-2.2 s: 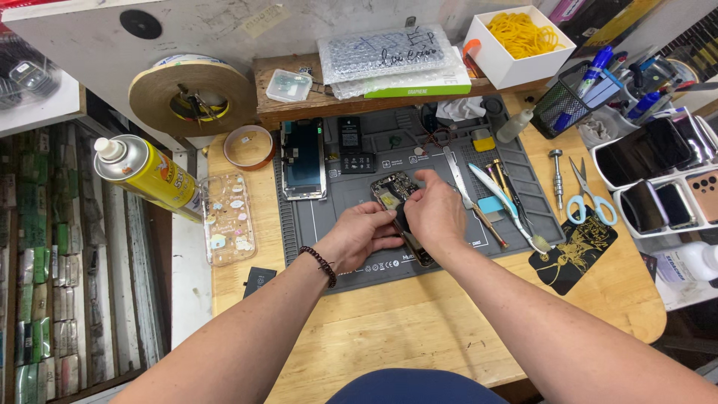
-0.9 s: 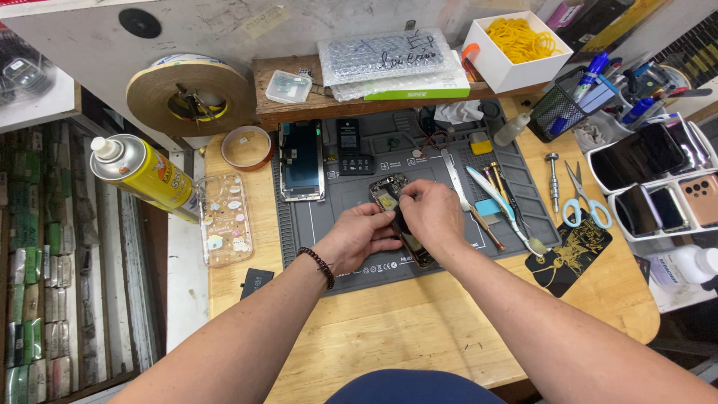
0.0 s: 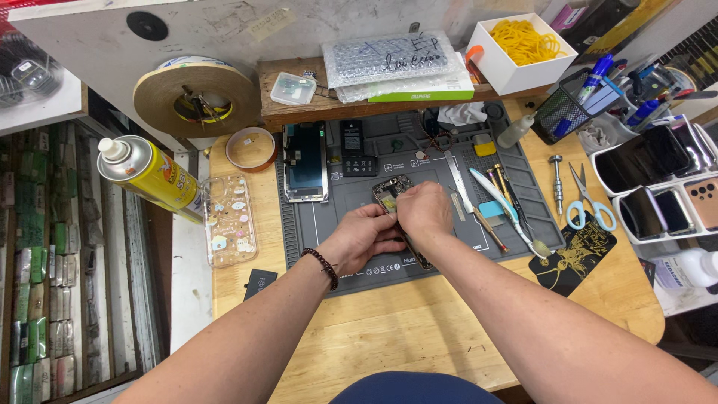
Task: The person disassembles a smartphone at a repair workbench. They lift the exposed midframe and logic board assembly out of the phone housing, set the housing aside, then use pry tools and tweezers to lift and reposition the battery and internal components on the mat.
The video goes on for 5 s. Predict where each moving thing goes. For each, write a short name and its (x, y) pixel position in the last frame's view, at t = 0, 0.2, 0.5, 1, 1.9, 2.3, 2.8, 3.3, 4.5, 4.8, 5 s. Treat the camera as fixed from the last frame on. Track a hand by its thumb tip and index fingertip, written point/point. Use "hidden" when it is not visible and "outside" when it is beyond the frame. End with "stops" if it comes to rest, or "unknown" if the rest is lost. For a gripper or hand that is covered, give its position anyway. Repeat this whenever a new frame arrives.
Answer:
right hand: (404, 197)/(407, 198) (404, 196)/(409, 195) (405, 190)/(404, 188) (405, 186)/(406, 188) (420, 200)/(427, 193) (416, 204)/(420, 185) (415, 202)/(414, 177) (411, 200)/(410, 183) (414, 206)/(419, 179) (413, 205)/(416, 176) (415, 197)/(416, 172)

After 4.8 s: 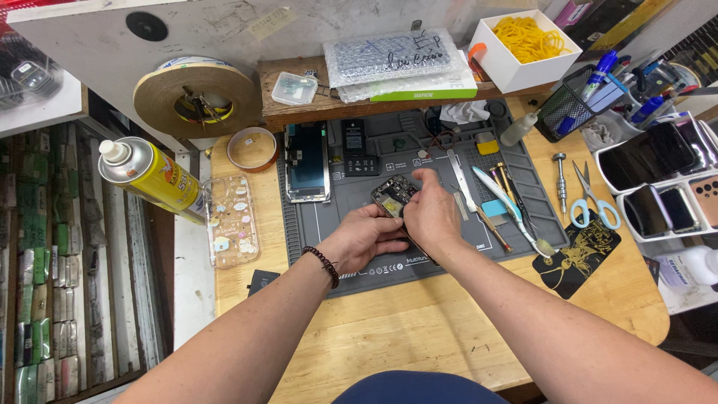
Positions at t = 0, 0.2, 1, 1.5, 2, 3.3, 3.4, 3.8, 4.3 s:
flat metal pry tool: (462, 181) (462, 181) (462, 181) (462, 181) (462, 181) (445, 183) (451, 182) (462, 189) (457, 198)
right hand: (416, 204)/(418, 175) (417, 196)/(418, 170) (416, 197)/(421, 166) (416, 199)/(418, 172) (477, 190)/(481, 184) (421, 193)/(426, 193) (428, 192)/(431, 190) (437, 198)/(438, 196) (437, 202)/(434, 201)

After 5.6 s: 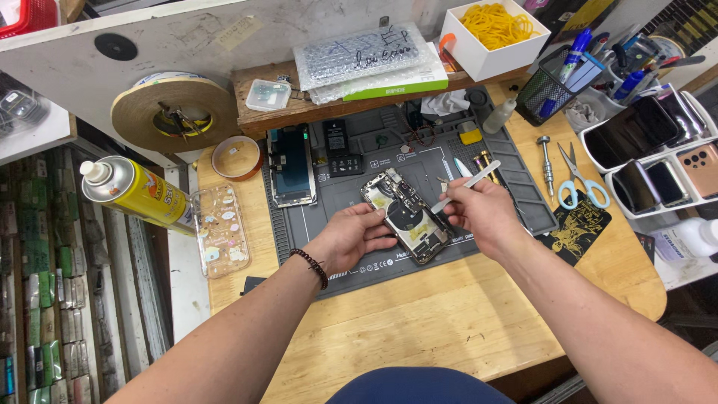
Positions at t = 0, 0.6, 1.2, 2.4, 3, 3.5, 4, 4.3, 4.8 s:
opened smartphone housing: (406, 215) (407, 216) (393, 205) (345, 232) (344, 232) (361, 212) (377, 216) (375, 213) (377, 209)
flat metal pry tool: (466, 186) (459, 197) (442, 208) (449, 222) stops
thin SIM ejector pin: hidden hidden hidden hidden hidden (429, 144) (415, 179) (410, 179) (412, 185)
left hand: (382, 208)/(391, 210) (380, 209)/(390, 211) (373, 195)/(385, 190) (314, 213)/(338, 210) (320, 210)/(349, 210) (344, 190)/(371, 192) (360, 182)/(384, 192) (366, 187)/(379, 204) (355, 185)/(394, 193)
right hand: (448, 190)/(448, 188) (448, 214)/(446, 207) (444, 224)/(451, 210) (406, 162)/(406, 135) (416, 127)/(421, 119) (434, 136)/(431, 125) (426, 173)/(420, 169) (412, 182)/(412, 173) (409, 189)/(409, 178)

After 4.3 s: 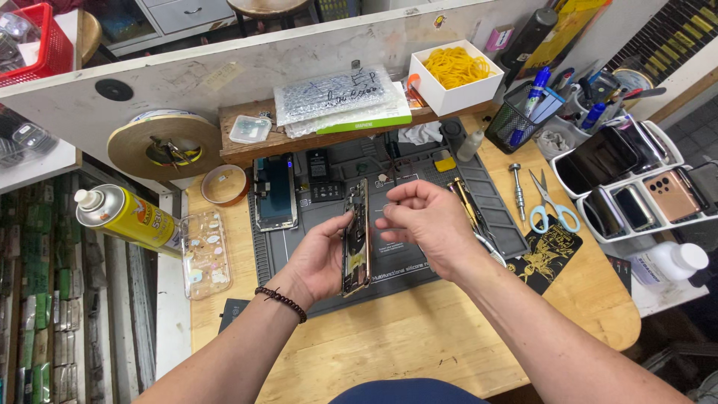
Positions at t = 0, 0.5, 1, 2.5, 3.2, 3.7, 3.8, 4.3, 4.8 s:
opened smartphone housing: (357, 237) (360, 233) (365, 226) (387, 218) (381, 220) (378, 222) (379, 222) (378, 223) (367, 222)
small SIM card tray: hidden hidden hidden hidden hidden (408, 221) (409, 221) (407, 218) (418, 209)
thin SIM ejector pin: (388, 204) (390, 209) (395, 212) (413, 207) (412, 209) hidden hidden hidden hidden
left hand: (348, 211)/(360, 227) (339, 210)/(376, 217) (339, 202)/(372, 207) (360, 197)/(388, 197) (354, 198)/(381, 198) (353, 200)/(381, 201) (350, 202)/(377, 202) (352, 202)/(375, 198) (342, 203)/(368, 201)
right hand: (389, 207)/(391, 198) (387, 214)/(387, 203) (398, 214)/(399, 204) (417, 207)/(414, 203) (418, 207)/(411, 207) (406, 209)/(407, 215) (405, 211)/(406, 216) (405, 210)/(406, 218) (421, 206)/(419, 215)

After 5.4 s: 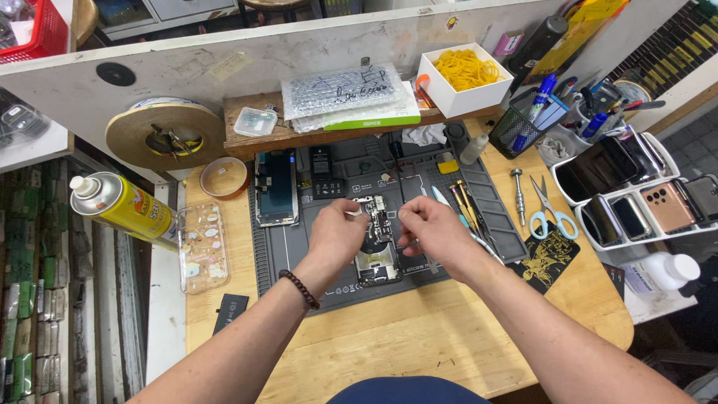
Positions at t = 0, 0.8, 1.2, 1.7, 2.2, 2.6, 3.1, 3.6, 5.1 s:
small SIM card tray: (358, 213) (324, 196) (321, 198) (303, 239) (298, 243) (297, 244) (295, 245) hidden hidden
left hand: (364, 217)/(354, 209) (318, 197)/(325, 198) (310, 203)/(315, 201) (297, 237)/(301, 238) (292, 239)/(293, 239) (291, 241)/(291, 242) stops
right hand: (403, 213)/(401, 222) (470, 194)/(474, 178) (429, 245)/(424, 241) (431, 250)/(426, 245) (428, 253)/(424, 246) (427, 253)/(422, 247) (425, 254)/(420, 247) (421, 256)/(416, 251) (420, 257)/(415, 251)

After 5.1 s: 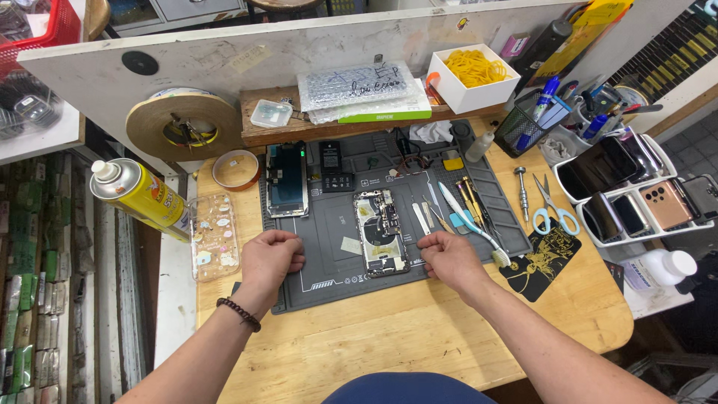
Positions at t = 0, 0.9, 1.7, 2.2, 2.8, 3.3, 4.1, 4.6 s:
flat metal pry tool: (425, 229) (425, 229) (425, 229) (427, 233) (429, 237) (427, 239) (439, 250) (439, 250)
left hand: (300, 240)/(300, 239) (354, 232)/(359, 238) (351, 235)/(358, 234) (352, 232)/(359, 234) (351, 232)/(356, 233) (349, 231)/(359, 236) (351, 233)/(359, 235) (351, 221)/(363, 226)
right hand: (424, 254)/(419, 248) (411, 250)/(409, 243) (422, 242)/(433, 234) (436, 246)/(435, 237) (440, 252)/(438, 246) (440, 253)/(437, 242) (479, 216)/(486, 210) (486, 219)/(487, 191)

